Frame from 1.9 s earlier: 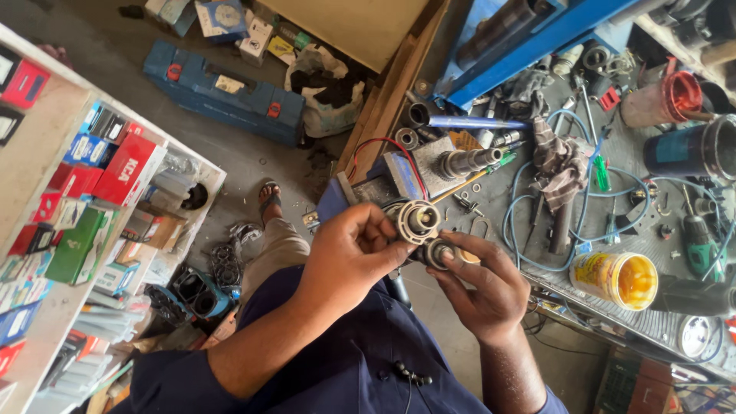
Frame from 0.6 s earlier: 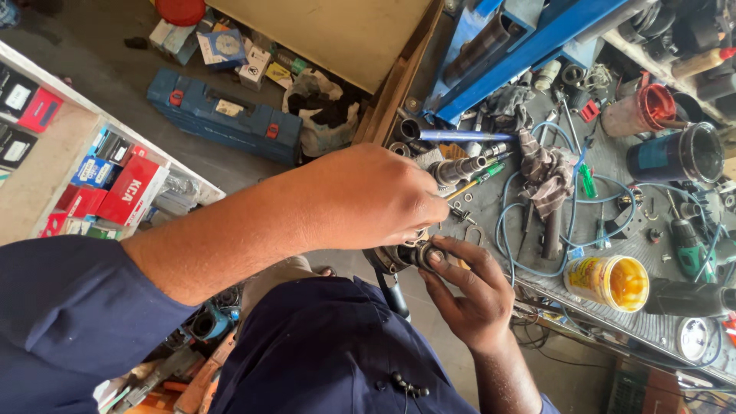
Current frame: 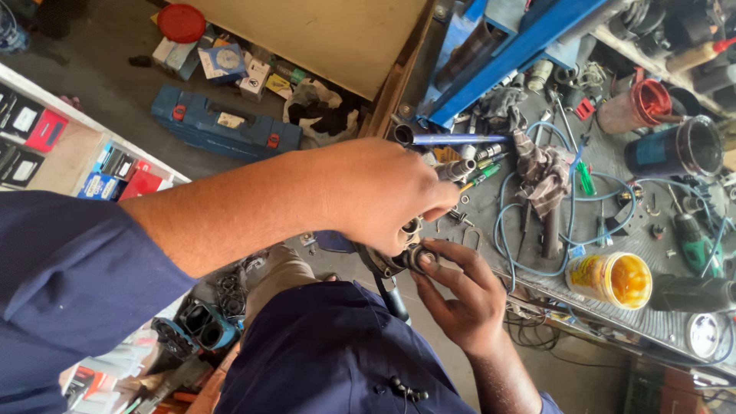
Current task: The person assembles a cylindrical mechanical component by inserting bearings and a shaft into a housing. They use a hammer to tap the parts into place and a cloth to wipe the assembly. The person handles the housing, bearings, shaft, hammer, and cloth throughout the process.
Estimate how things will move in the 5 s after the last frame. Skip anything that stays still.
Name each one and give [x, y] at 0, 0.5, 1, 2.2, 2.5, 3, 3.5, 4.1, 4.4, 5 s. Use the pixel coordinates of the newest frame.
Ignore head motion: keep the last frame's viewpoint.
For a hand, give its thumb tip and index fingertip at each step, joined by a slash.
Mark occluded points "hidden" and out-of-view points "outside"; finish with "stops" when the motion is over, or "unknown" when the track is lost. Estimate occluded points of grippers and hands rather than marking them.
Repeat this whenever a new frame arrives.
cast metal gear housing: [397, 251] [398, 251] [395, 249] [417, 254] [416, 252] [393, 268] [393, 251] stops
hollow silver cylinder sleeve: [411, 225] [403, 230] [404, 222] [430, 220] [415, 209] [429, 241] [413, 224] [412, 231] [406, 225] [408, 224]
shaft with round bearing: [423, 259] [416, 261] [415, 262] [438, 261] [433, 264] [410, 274] [409, 265] stops
left hand: [396, 238]/[421, 211] [388, 242]/[410, 230] [389, 234]/[416, 220] [425, 230]/[448, 197] [423, 229]/[439, 199] [413, 247]/[446, 226] [411, 240]/[433, 214] [394, 234]/[430, 221] [397, 235]/[423, 212] [397, 238]/[420, 214]
right hand: [417, 272]/[426, 260] [408, 278]/[420, 265] [402, 276]/[418, 263] [433, 268]/[447, 263] [425, 273]/[440, 269] [414, 278]/[422, 272] [419, 281]/[413, 269] [416, 283]/[415, 270] stops

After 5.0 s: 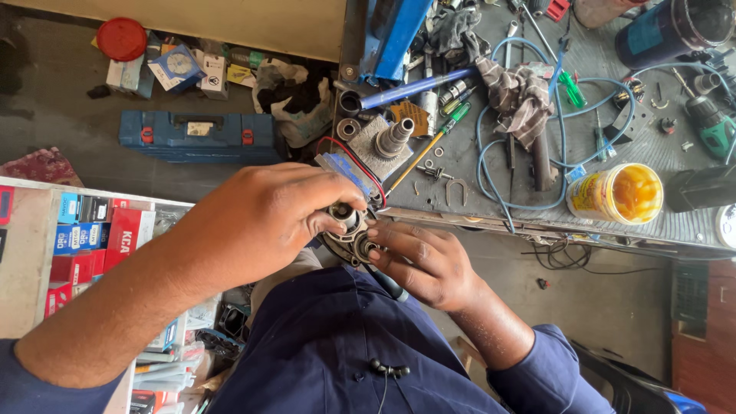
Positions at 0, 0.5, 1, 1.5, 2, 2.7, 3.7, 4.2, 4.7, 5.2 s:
cast metal gear housing: [347, 236] [353, 247] [377, 238] [354, 239] [351, 240] [351, 230] [351, 227] [359, 231] [359, 229] [368, 226]
hollow silver cylinder sleeve: [343, 213] [355, 222] [353, 209] hidden hidden [380, 217] [377, 208] [386, 206] [383, 206] [395, 206]
shaft with round bearing: [367, 246] [376, 249] [396, 240] [383, 243] [378, 245] [387, 251] [383, 246] [390, 243] [389, 244] [398, 244]
left hand: [337, 230]/[352, 199] [340, 231]/[346, 217] [356, 229]/[350, 195] [344, 240]/[334, 218] [350, 242]/[343, 216] [339, 250]/[352, 180] [366, 274]/[324, 174] [374, 273]/[340, 184] [363, 275]/[336, 188] [371, 269]/[327, 188]
right hand: [378, 261]/[374, 256] [389, 249]/[379, 248] [397, 245]/[401, 245] [376, 256]/[393, 253] [376, 252]/[382, 248] [394, 251]/[391, 252] [387, 245]/[383, 255] [399, 239]/[394, 250] [402, 241]/[392, 251] [391, 255]/[403, 252]

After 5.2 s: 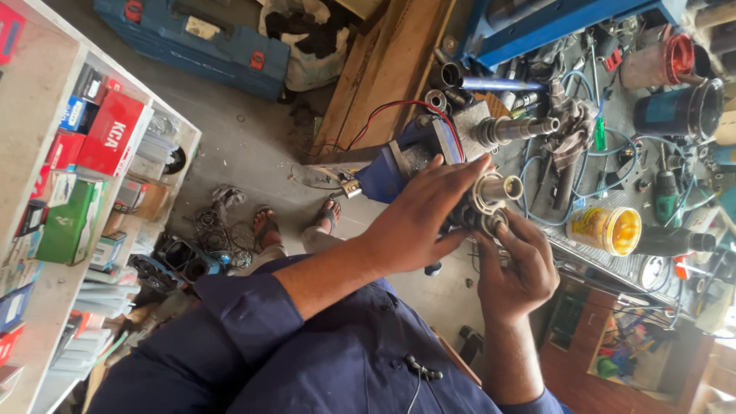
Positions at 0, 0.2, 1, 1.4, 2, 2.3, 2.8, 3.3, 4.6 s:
cast metal gear housing: [480, 200] [482, 201] [475, 209] [463, 203] [451, 182] [452, 186] stops
hollow silver cylinder sleeve: [504, 189] [510, 196] [490, 210] [468, 198] [445, 174] [447, 179] [448, 182] [446, 183] [472, 187]
shaft with round bearing: [495, 223] [498, 226] [487, 235] [475, 226] [478, 213] [474, 216] [473, 216] [474, 218] [457, 217]
left hand: [467, 239]/[483, 156] [472, 245]/[481, 159] [481, 245]/[483, 164] [472, 237]/[487, 164] [483, 237]/[507, 216] [489, 241]/[493, 229] [488, 236]/[490, 229] [488, 239]/[494, 229] [461, 219]/[479, 194]
right hand: [479, 231]/[502, 231] [489, 236]/[505, 236] [477, 248]/[497, 242] [458, 242]/[482, 226] [445, 225]/[470, 199] [446, 228]/[470, 201] [447, 229]/[470, 203] [446, 229]/[467, 203] [450, 233]/[477, 206]

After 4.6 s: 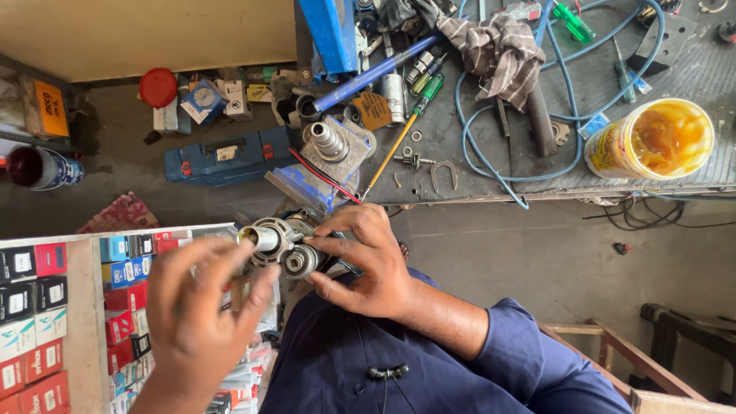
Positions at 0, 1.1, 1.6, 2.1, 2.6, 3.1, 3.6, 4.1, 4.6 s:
cast metal gear housing: [276, 237] [286, 235] [282, 234] [286, 236] [296, 239] [292, 249] [285, 240] [300, 251] [280, 234]
hollow silver cylinder sleeve: [258, 239] [260, 236] [261, 240] [252, 237] [261, 245] [268, 244] [258, 194] [381, 165] [441, 151]
shaft with round bearing: [299, 261] [299, 261] [298, 260] [306, 256] [312, 266] [314, 265] [310, 266] [309, 264] [316, 265]
left hand: [277, 271]/[252, 248] [261, 256]/[239, 230] [261, 260]/[243, 239] [267, 256]/[239, 227] [276, 265]/[254, 229] [269, 262]/[269, 230] [245, 220]/[250, 182] [447, 121]/[458, 121] [280, 304]/[287, 275]
right hand: [314, 276]/[311, 242] [302, 286]/[301, 258] [295, 275]/[296, 257] [309, 280]/[305, 248] [311, 284]/[304, 258] [304, 282]/[304, 261] [302, 286]/[303, 265] [305, 289]/[300, 260] [313, 286]/[336, 256]

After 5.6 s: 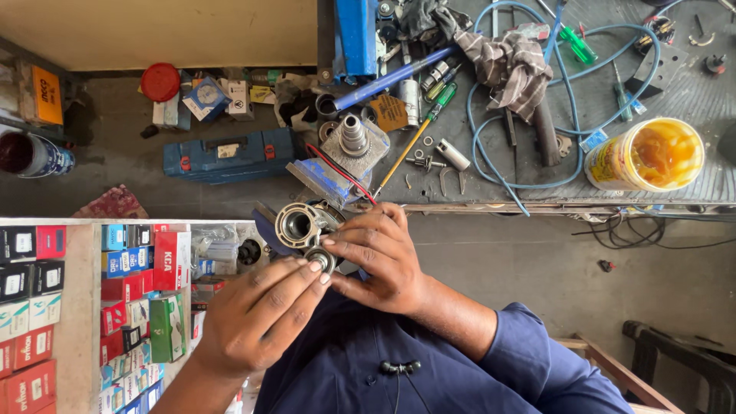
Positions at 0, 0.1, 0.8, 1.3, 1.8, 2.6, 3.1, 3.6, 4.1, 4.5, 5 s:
shaft with round bearing: [320, 260] [322, 257] [321, 248] [320, 248] [319, 245] [320, 250] [324, 256] [323, 251] [319, 253] [324, 253] [326, 253]
left hand: [318, 288]/[324, 273] [321, 286]/[325, 273] [330, 272]/[324, 255] [322, 281]/[325, 248] [317, 287]/[320, 249] [323, 266]/[319, 265] [327, 269]/[325, 253] [330, 266]/[321, 255] [328, 268]/[314, 270] [333, 263]/[319, 269] [339, 263]/[326, 264]
right hand: [323, 276]/[327, 242] [327, 274]/[327, 239] [322, 271]/[338, 243] [310, 263]/[333, 237] [314, 248]/[334, 245] [313, 270]/[335, 241] [310, 273]/[335, 247] [311, 262]/[339, 247] [304, 264]/[329, 238] [309, 260]/[338, 244] [311, 261]/[338, 245]

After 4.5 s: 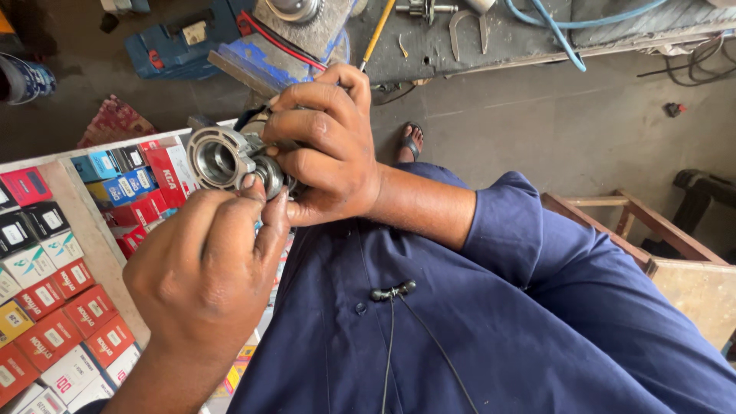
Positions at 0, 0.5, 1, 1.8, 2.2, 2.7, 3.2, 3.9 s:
cast metal gear housing: [221, 158] [222, 158] [223, 158] [228, 161] [231, 160] [241, 155] [252, 152] [261, 130]
shaft with round bearing: [263, 177] [265, 177] [267, 177] [274, 175] [278, 179] [290, 173] [298, 172] [300, 158]
left hand: [277, 189]/[255, 204] [281, 191]/[261, 196] [283, 192]/[264, 189] [279, 204]/[265, 194] [283, 201]/[270, 203] [279, 215]/[280, 179] [302, 220]/[298, 172] [281, 218]/[283, 171]
right hand: [250, 187]/[284, 160] [255, 186]/[286, 160] [258, 183]/[287, 157] [263, 183]/[302, 161] [258, 197]/[308, 164] [263, 192]/[307, 157] [271, 181]/[305, 156] [289, 171]/[315, 144]

